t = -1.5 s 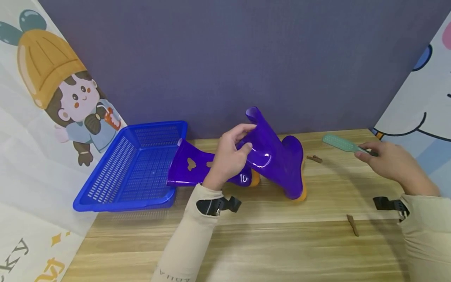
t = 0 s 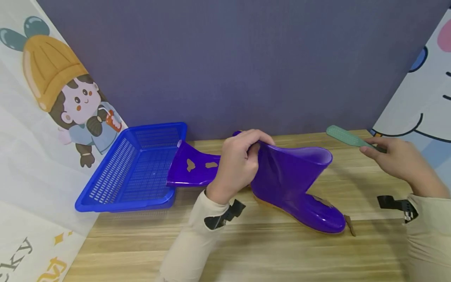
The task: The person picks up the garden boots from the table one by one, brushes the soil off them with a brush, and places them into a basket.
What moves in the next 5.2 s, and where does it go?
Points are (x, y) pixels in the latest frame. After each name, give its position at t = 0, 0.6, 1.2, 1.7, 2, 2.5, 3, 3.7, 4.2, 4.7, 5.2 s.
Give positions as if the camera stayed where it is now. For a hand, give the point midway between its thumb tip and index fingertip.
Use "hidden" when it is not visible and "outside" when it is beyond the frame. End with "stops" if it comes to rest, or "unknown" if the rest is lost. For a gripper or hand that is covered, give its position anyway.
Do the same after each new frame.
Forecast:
purple rubber boot: (292, 186) (285, 169) (276, 155) (272, 154) (267, 150) (269, 149) (275, 148) (269, 153) stops
green scrub brush: (354, 140) (354, 138) (351, 140) (349, 141) (349, 140) (349, 140) (348, 140) (337, 144) (310, 168) (303, 183) (307, 173)
left hand: (265, 144) (289, 103) (277, 111) (271, 117) (259, 120) (265, 136) (272, 136) (257, 125) (246, 122) (251, 124) (250, 124)
right hand: (370, 143) (370, 141) (366, 143) (364, 142) (365, 143) (364, 143) (363, 143) (351, 147) (321, 173) (314, 187) (318, 177)

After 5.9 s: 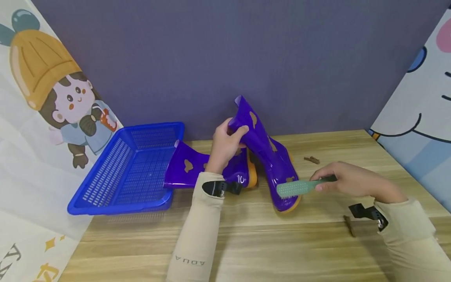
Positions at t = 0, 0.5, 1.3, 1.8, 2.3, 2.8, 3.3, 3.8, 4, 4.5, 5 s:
green scrub brush: (304, 186) (312, 178) (313, 164) (311, 165) (309, 176) (305, 181) (318, 167) (313, 180) (318, 177) (320, 169) (323, 163)
right hand: (317, 191) (324, 180) (324, 169) (324, 169) (320, 179) (318, 181) (329, 171) (325, 183) (331, 180) (332, 173) (336, 166)

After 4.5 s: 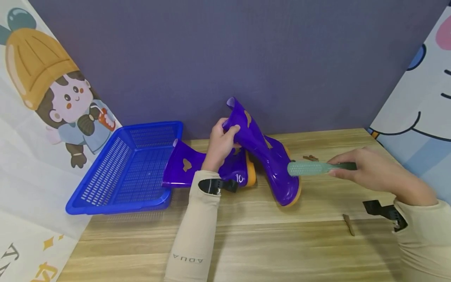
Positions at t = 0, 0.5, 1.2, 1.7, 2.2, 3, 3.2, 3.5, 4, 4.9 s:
green scrub brush: (319, 168) (322, 162) (299, 165) (305, 157) (316, 156) (287, 139) (278, 137) (265, 123) (258, 131) (262, 125)
right hand: (331, 172) (335, 165) (312, 169) (317, 163) (327, 161) (299, 156) (289, 153) (275, 140) (268, 147) (271, 142)

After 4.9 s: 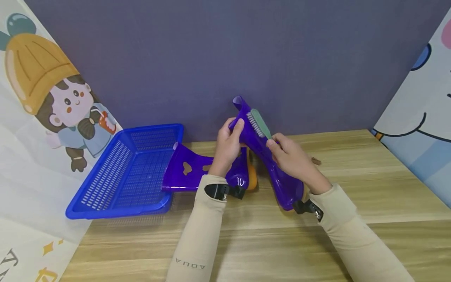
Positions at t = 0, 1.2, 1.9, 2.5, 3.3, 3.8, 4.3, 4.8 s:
green scrub brush: (262, 128) (268, 136) (267, 126) (285, 132) (278, 146) (288, 135) (280, 147) (295, 142)
right hand: (272, 145) (279, 151) (277, 140) (295, 142) (290, 156) (300, 146) (292, 156) (306, 152)

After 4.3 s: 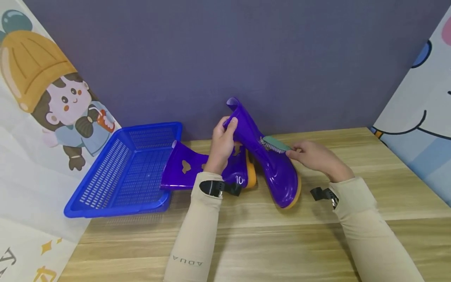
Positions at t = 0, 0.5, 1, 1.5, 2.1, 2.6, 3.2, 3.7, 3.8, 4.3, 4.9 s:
green scrub brush: (279, 146) (294, 140) (276, 145) (289, 148) (278, 147) (292, 152) (278, 149) (288, 154) (290, 154) (291, 147) (320, 155)
right hand: (291, 154) (306, 150) (287, 155) (304, 154) (291, 158) (306, 157) (291, 160) (303, 164) (305, 163) (306, 156) (333, 162)

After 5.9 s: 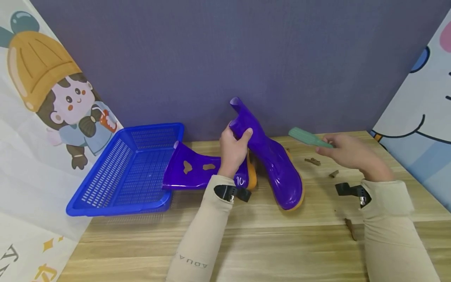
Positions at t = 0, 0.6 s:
purple rubber boot: (268, 154) (265, 141)
left hand: (251, 126) (252, 113)

